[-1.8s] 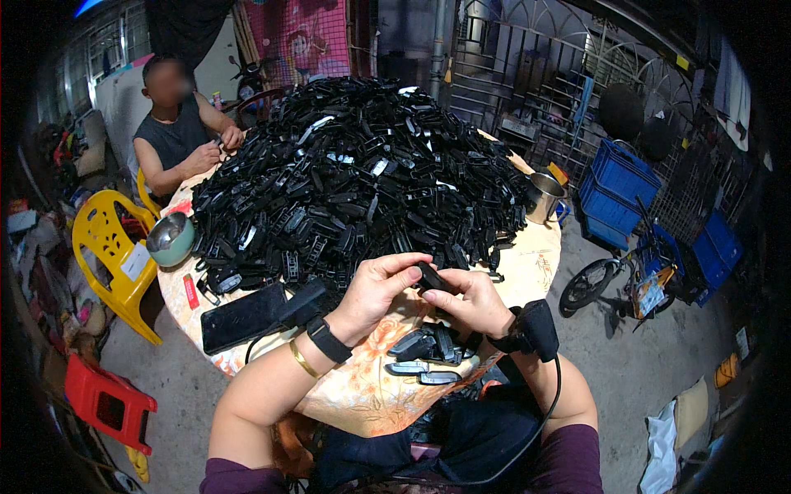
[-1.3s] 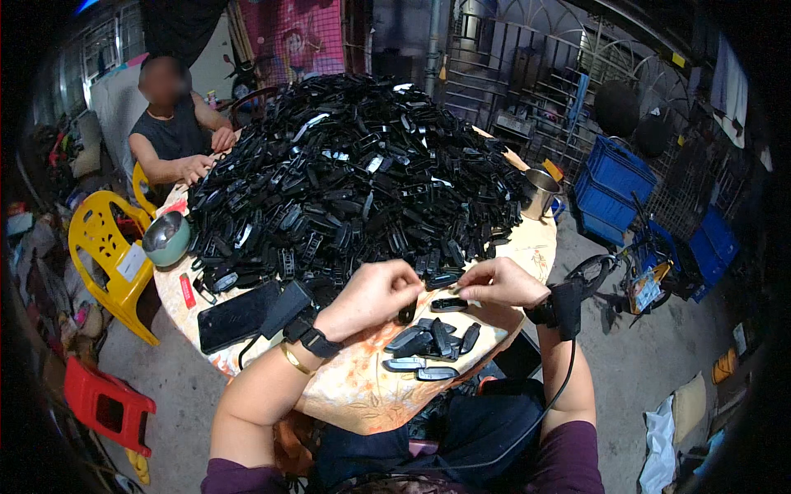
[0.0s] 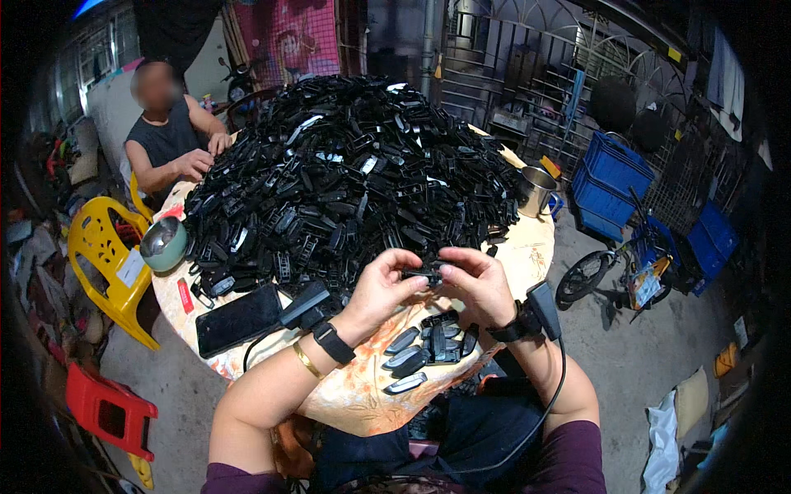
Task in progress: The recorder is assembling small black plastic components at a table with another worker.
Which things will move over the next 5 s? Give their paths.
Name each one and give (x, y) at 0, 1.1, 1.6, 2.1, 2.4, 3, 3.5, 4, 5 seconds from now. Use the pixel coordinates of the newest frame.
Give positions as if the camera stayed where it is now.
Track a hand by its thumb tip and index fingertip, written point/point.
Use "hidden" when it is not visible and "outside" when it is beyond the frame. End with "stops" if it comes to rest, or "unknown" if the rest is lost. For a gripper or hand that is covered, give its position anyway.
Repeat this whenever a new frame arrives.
black plastic clip: (426, 273) (427, 275) (423, 273) (409, 324) (428, 332) (427, 349) stops
black plastic clip: hidden hidden hidden hidden hidden hidden (369, 312) (387, 306) (401, 278)
left hand: (424, 282)/(420, 264) (414, 271)/(424, 255) (410, 273)/(420, 254) (347, 335)/(326, 280) (380, 310)/(365, 266) (400, 295)/(394, 267) (357, 306)/(365, 297) (381, 300)/(381, 295) (390, 281)/(395, 266)
right hand: (445, 270)/(442, 250) (416, 293)/(416, 283) (412, 295)/(413, 286) (412, 338)/(392, 322) (429, 351)/(410, 341) (427, 301)/(423, 285) (411, 298)/(400, 283) (446, 275)/(431, 263) (417, 287)/(413, 262)

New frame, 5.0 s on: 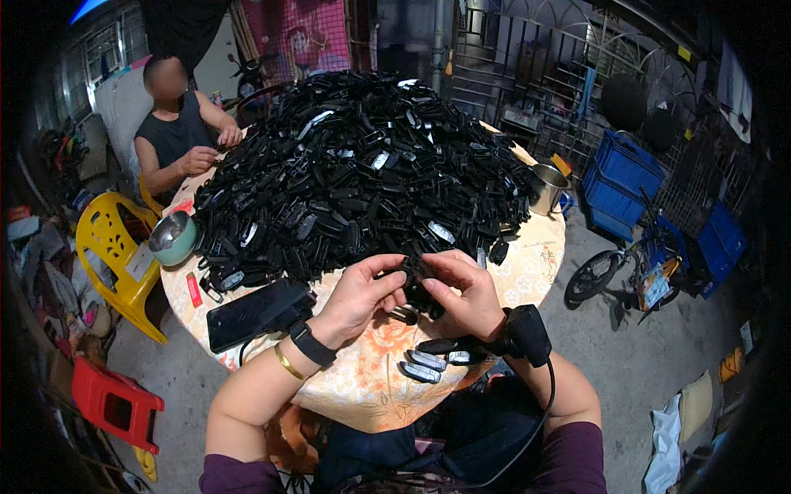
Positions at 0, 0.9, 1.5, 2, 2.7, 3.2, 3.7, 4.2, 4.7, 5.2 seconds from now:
black plastic clip: (413, 274) (414, 279) (386, 327) (404, 350) stops
black plastic clip: hidden hidden hidden hidden (405, 286) (412, 278) (414, 278) (414, 284) (407, 336) (407, 336)
left hand: (401, 277)/(407, 262) (406, 276)/(417, 258) (398, 314)/(398, 301) (394, 301)/(390, 287) (406, 293)/(406, 273) (410, 283)/(410, 258) (405, 272)/(413, 248) (403, 277)/(417, 267) (421, 316)/(411, 302) (383, 271)/(385, 247)
right hand: (429, 283)/(425, 259) (411, 297)/(410, 285) (406, 322)/(409, 302) (445, 288)/(436, 265) (426, 285)/(417, 273) (429, 277)/(417, 273) (412, 296)/(410, 285) (415, 306)/(419, 283) (445, 309)/(441, 289) (415, 279)/(414, 267)

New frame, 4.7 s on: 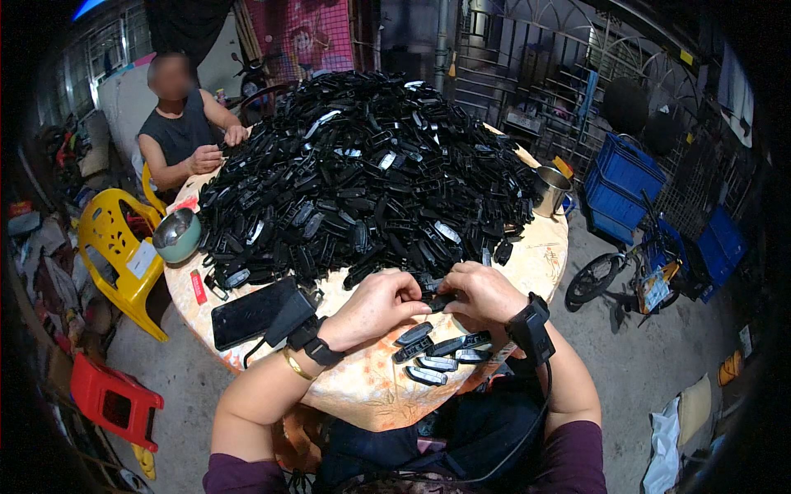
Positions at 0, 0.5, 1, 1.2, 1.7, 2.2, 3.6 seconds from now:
black plastic clip: hidden (389, 261) (358, 238) (378, 240) (419, 276) stops
left hand: (426, 315)/(416, 301) (389, 270)/(391, 247) (370, 237)/(370, 224) (385, 251)/(393, 236) (420, 287)/(423, 268) (410, 277)/(411, 257) (413, 285)/(415, 243)
right hand: (449, 308)/(446, 289) (420, 278)/(419, 266) (397, 312)/(397, 305) (432, 267)/(429, 235) (439, 271)/(444, 240) (424, 282)/(427, 268) (426, 283)/(413, 251)

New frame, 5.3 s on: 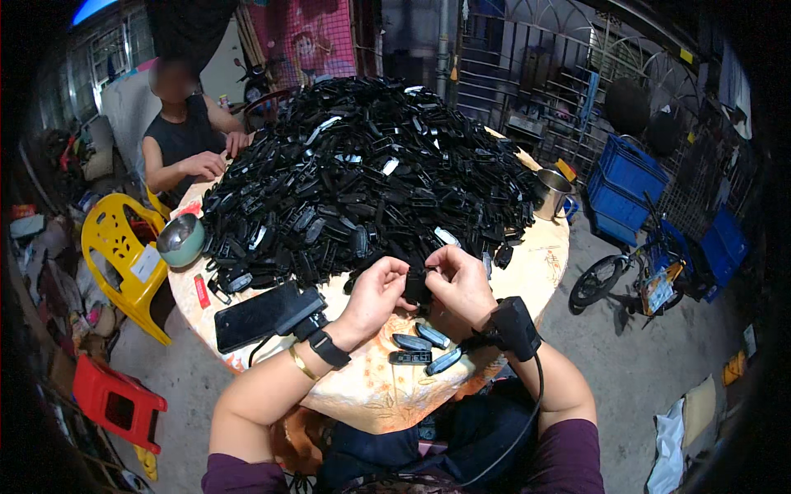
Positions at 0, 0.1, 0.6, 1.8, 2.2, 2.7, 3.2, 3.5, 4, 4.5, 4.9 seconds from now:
black plastic clip: (412, 285) (411, 281) (419, 278) (419, 271) (414, 278) (415, 279) (414, 274) (413, 282) (414, 309) (406, 325) (406, 325)
left hand: (405, 274)/(409, 270) (406, 272)/(409, 263) (417, 283)/(422, 268) (410, 273)/(414, 254) (400, 271)/(411, 256) (418, 287)/(421, 254) (416, 278)/(421, 258) (415, 285)/(426, 270) (427, 312)/(428, 298) (407, 295)/(407, 283) (404, 287)/(420, 277)
right hand: (429, 273)/(430, 265) (430, 267)/(425, 260) (430, 267)/(427, 250) (415, 283)/(423, 266) (409, 297)/(411, 286) (411, 285)/(405, 268) (407, 285)/(403, 268) (407, 294)/(406, 276) (439, 214)/(428, 193) (436, 213)/(441, 181) (458, 248)/(456, 232)

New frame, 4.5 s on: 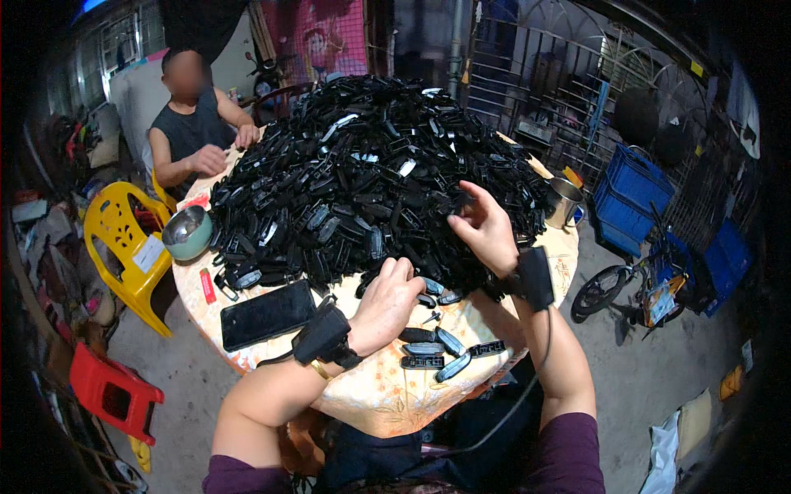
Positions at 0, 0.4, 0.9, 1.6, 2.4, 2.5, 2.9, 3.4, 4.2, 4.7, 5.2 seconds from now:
black plastic clip: (424, 299) (426, 293) (441, 281) (434, 272) (439, 282) (438, 282) (451, 326) (465, 375) hidden hidden hidden
black plastic clip: hidden hidden hidden hidden hidden hidden hidden (429, 295) (440, 277) (440, 275) (444, 285)
left hand: (419, 302)/(420, 290) (417, 294)/(434, 284) (438, 290)/(433, 277) (431, 277)/(426, 257) (426, 278)/(435, 262) (427, 278)/(436, 263) (441, 316)/(448, 298) (419, 304)/(422, 284) (434, 284)/(427, 251) (427, 276)/(432, 248) (427, 280)/(440, 269)
right hand: (451, 220)/(458, 189) (473, 257)/(471, 240) (469, 264)/(468, 248) (448, 284)/(449, 267) (432, 299)/(431, 284) (433, 299)/(431, 286) (430, 307)/(426, 296) (452, 306)/(455, 300) (450, 279)/(435, 278) (438, 284)/(438, 266) (430, 301)/(433, 287)

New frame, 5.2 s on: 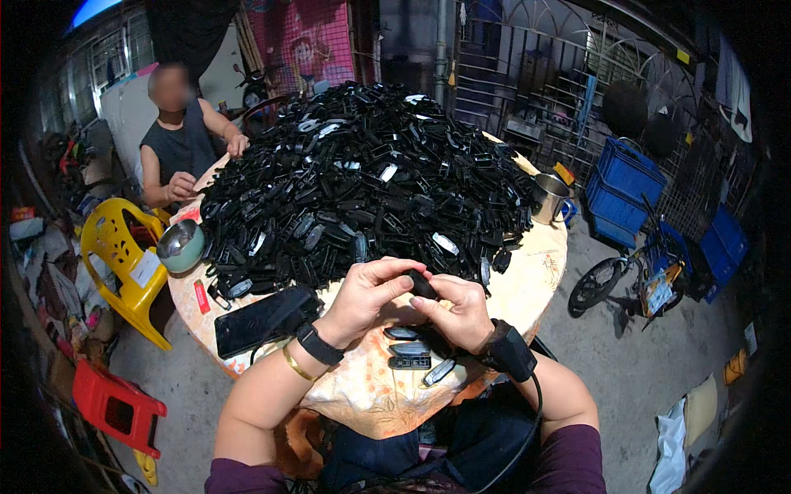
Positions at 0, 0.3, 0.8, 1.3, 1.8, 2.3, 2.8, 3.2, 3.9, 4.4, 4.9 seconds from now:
black plastic clip: (420, 284) (414, 283) (442, 338) stops
black plastic clip: hidden hidden (418, 290) (407, 274) (420, 271) (426, 278) (422, 290) (423, 333) stops
black plastic clip: hidden hidden hidden hidden hidden hidden hidden hidden (414, 274) (421, 278) (430, 276)
left hand: (410, 281)/(423, 270) (406, 277)/(418, 268) (419, 296)/(421, 283) (414, 279)/(404, 271) (419, 281)/(416, 261) (414, 273)/(424, 255) (416, 282)/(427, 271) (420, 292)/(420, 280) (413, 290)/(414, 278) (413, 271)/(424, 262) (420, 282)/(428, 264)
right hand: (415, 302)/(417, 288) (409, 304)/(414, 287) (448, 209)/(436, 192) (435, 251)/(434, 235) (428, 287)/(430, 267) (414, 297)/(419, 282) (427, 309)/(428, 283) (462, 285)/(462, 265) (458, 269)/(454, 260) (436, 284)/(431, 269) (438, 281)/(435, 276)

